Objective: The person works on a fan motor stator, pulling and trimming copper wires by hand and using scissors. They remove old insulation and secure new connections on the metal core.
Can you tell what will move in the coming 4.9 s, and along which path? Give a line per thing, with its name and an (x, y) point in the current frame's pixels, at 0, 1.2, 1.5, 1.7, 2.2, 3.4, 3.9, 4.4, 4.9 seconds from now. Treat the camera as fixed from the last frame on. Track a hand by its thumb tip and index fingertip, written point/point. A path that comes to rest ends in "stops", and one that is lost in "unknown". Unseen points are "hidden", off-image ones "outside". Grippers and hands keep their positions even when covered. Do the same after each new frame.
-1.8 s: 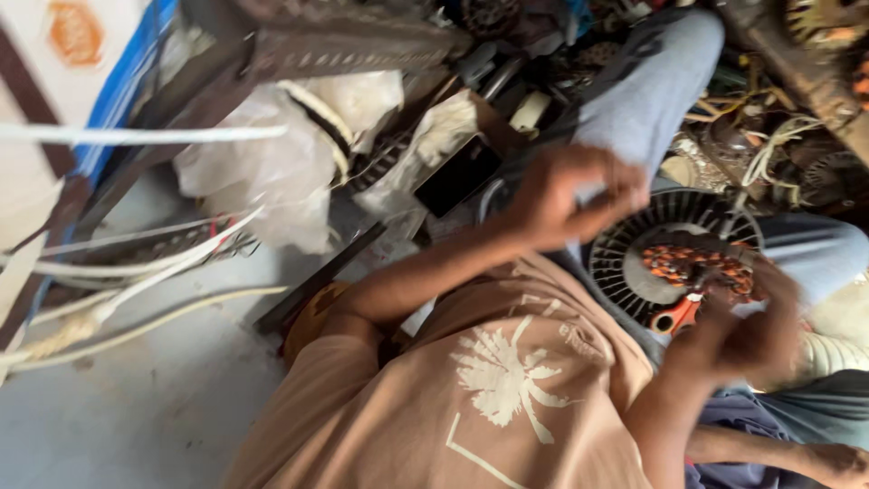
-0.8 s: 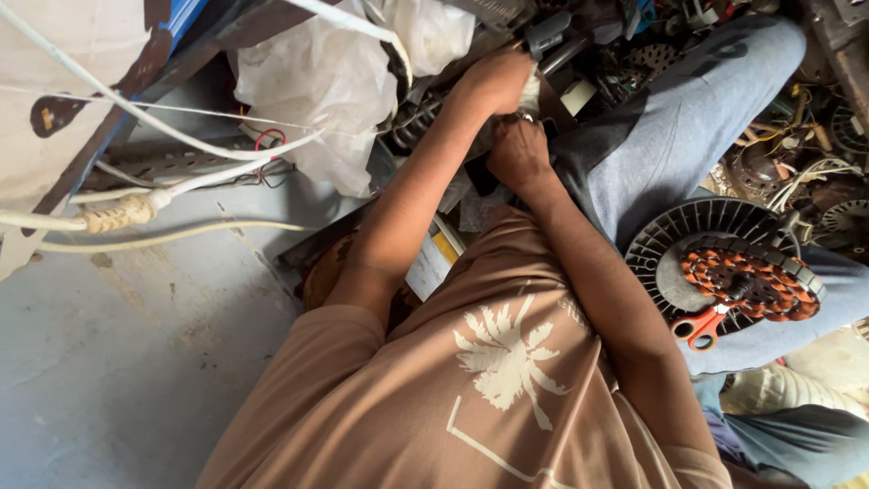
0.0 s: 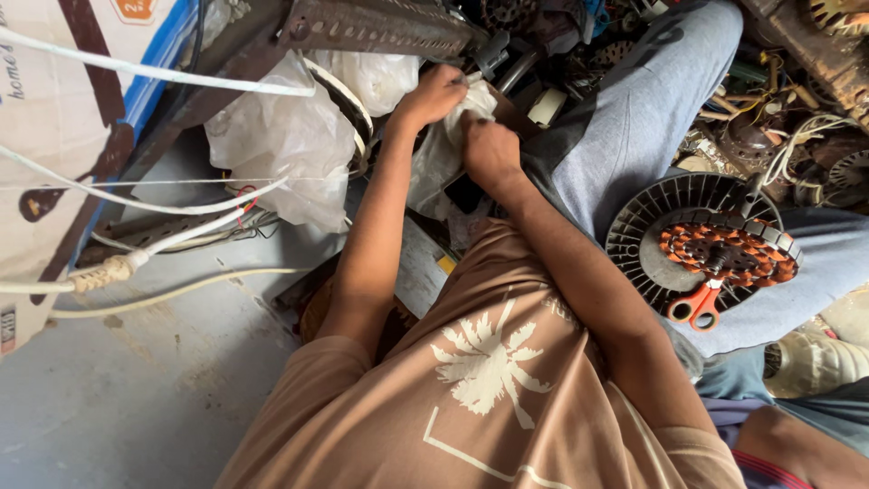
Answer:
small whitish plastic bag: (451, 133) (440, 118) (439, 120) (434, 125) (441, 127) (433, 130) (441, 134) stops
left hand: (465, 88)/(461, 99) (459, 51)/(472, 60) (462, 54)/(464, 55) (456, 54)/(442, 56) (449, 66)/(435, 60) (452, 112)/(447, 104) (460, 102)/(458, 100) (610, 276)/(606, 261) (619, 333)/(640, 318)
right hand: (468, 130)/(466, 120) (452, 85)/(456, 67) (461, 84)/(461, 70) (460, 88)/(459, 81) (452, 101)/(456, 87) (624, 285)/(626, 272) (618, 284)/(621, 274) (629, 301)/(640, 298) (629, 339)/(679, 363)

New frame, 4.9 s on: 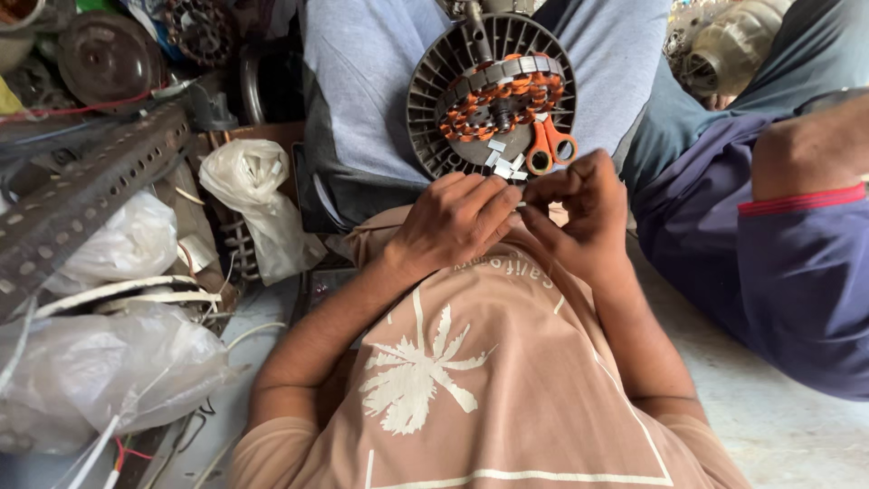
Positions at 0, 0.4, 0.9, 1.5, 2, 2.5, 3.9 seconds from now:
orange-handled scissors: (547, 143) (547, 143) (553, 142) (530, 253) (531, 257) (532, 251) (524, 259)
small white insulation piece: (520, 205) (509, 202) (518, 211) (517, 211) (512, 214) (506, 206) (501, 209)
left hand: (508, 218)/(508, 192) (503, 196)/(500, 199) (515, 206)/(508, 204) (514, 205)/(509, 204) (508, 214)/(503, 214) (501, 205)/(498, 201) (500, 211)/(497, 209)
right hand: (524, 210)/(571, 191) (535, 193)/(559, 166) (553, 157)/(562, 128) (526, 291)/(523, 243) (533, 298)/(535, 264) (543, 277)/(540, 255) (520, 297)/(525, 265)

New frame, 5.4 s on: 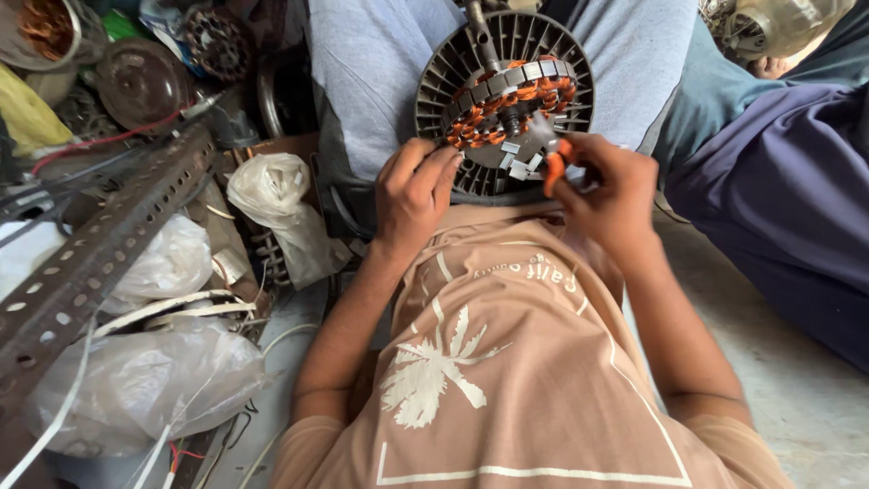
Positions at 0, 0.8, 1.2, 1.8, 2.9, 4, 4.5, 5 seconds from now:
orange-handled scissors: (553, 155) (514, 155) (526, 158) (510, 192) (530, 207) (536, 236) (540, 229) (550, 168)
small white insulation piece: hidden hidden hidden hidden (482, 191) (516, 191) (513, 187) (450, 150)
left hand: (457, 158)/(451, 148) (430, 160)/(437, 142) (477, 174)/(468, 164) (507, 227)/(504, 215) (485, 187)/(478, 197) (519, 194)/(515, 197) (517, 200)/(516, 204) (444, 151)/(438, 147)
right hand: (555, 175)/(565, 145) (519, 163)/(530, 139) (523, 163)/(535, 142) (533, 217)/(520, 187) (522, 251)/(508, 220) (529, 271)/(527, 232) (533, 258)/(543, 232) (550, 177)/(560, 146)

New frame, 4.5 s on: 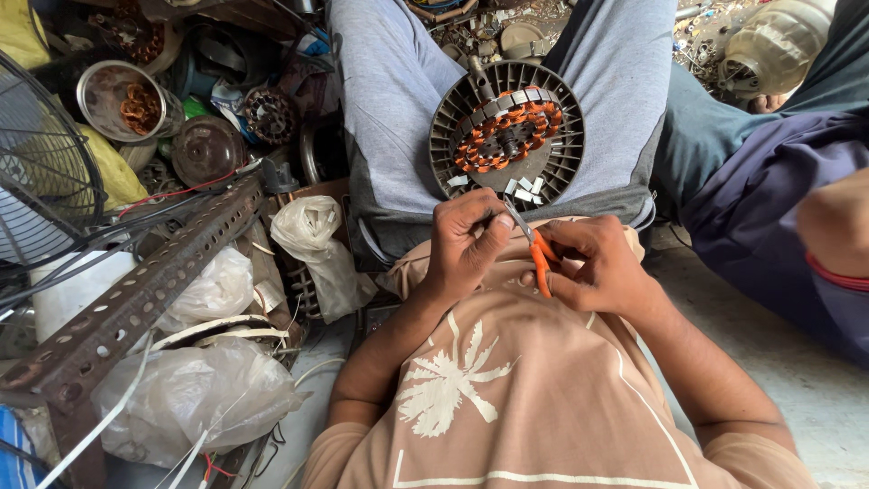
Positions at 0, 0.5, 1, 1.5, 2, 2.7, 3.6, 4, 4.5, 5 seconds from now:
orange-handled scissors: (536, 249) (546, 195) (518, 193) (532, 223) (525, 250) (526, 250) (511, 193) (517, 199) (524, 232) (528, 218)
small white insulation piece: (505, 208) (455, 182) hidden hidden hidden hidden hidden hidden hidden hidden
small white insulation piece: hidden hidden hidden (510, 206) (503, 206) (505, 205) (443, 176) hidden hidden hidden
left hand: (508, 218)/(510, 223) (449, 183)/(444, 180) (442, 183)/(442, 176) (504, 212)/(505, 218) (499, 201)/(499, 201) (500, 202)/(500, 201) (436, 176)/(433, 168) (451, 197)/(448, 191) (481, 218)/(485, 218) (506, 227)/(501, 221)
right hand: (531, 275)/(540, 251) (547, 204)/(553, 175) (514, 207)/(519, 180) (517, 224)/(530, 207) (515, 280)/(513, 242) (517, 280)/(522, 251) (523, 200)/(520, 176) (510, 206)/(520, 187) (508, 239)/(518, 206) (514, 231)/(522, 203)

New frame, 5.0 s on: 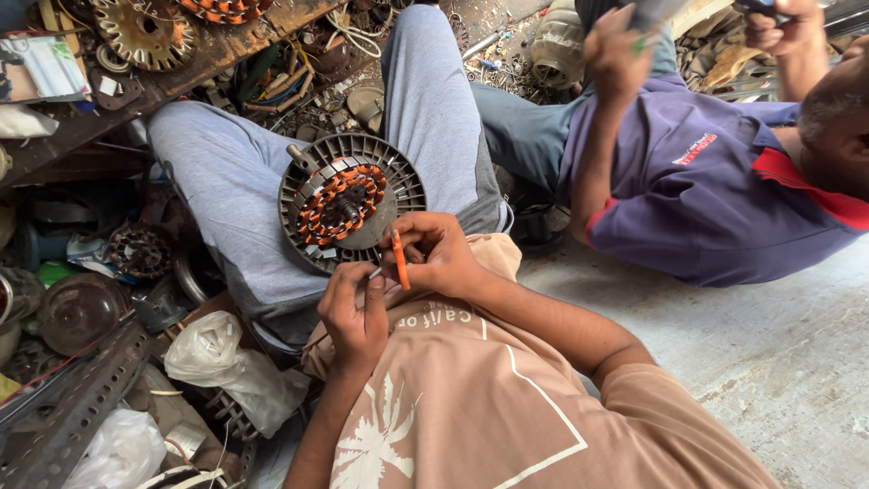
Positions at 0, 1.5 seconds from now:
orange-handled scissors: (398, 257) (398, 294)
small white insulation piece: (375, 273) (352, 265)
left hand: (377, 275)/(372, 270) (350, 265)/(355, 269)
right hand: (390, 273)/(387, 246) (398, 325)/(383, 290)

